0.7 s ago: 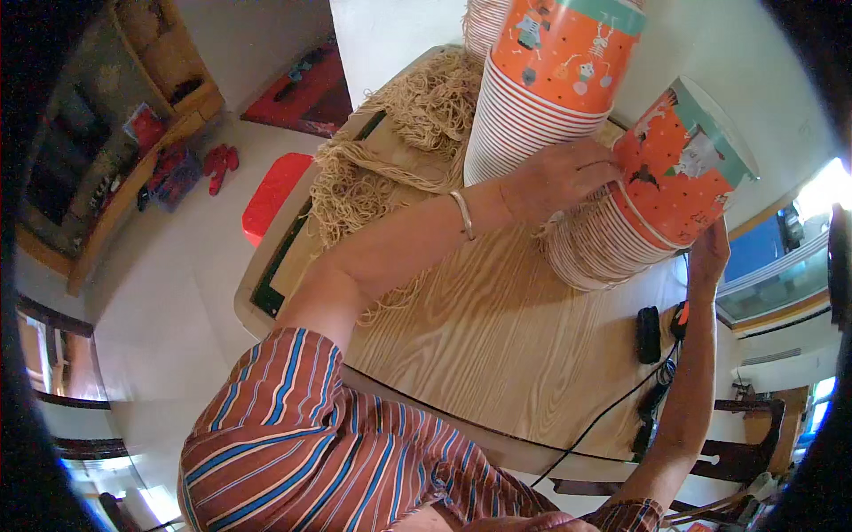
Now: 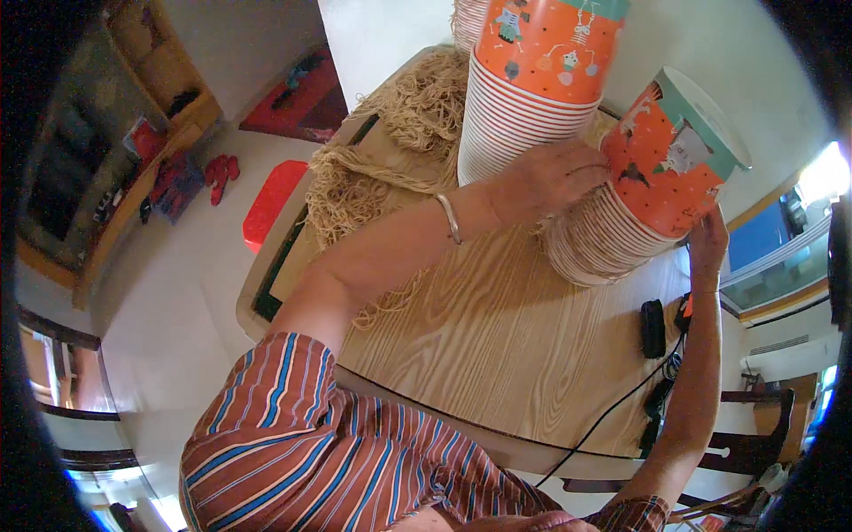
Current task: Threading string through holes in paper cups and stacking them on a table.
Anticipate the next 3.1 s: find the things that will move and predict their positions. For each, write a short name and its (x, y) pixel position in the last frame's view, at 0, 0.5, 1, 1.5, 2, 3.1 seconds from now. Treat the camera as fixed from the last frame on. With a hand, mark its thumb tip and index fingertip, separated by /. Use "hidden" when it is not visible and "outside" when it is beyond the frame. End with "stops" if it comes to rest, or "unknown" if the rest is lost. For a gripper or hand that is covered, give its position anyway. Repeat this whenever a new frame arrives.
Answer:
left hand: (587, 188)/(603, 175) (587, 191)/(604, 180) (585, 191)/(602, 176) (585, 173)/(604, 143) (577, 181)/(602, 140) (588, 194)/(603, 163)
right hand: (696, 211)/(696, 197) (693, 211)/(694, 195) (706, 219)/(707, 206) (724, 217)/(739, 186) (707, 225)/(733, 192) (621, 255)/(623, 247)

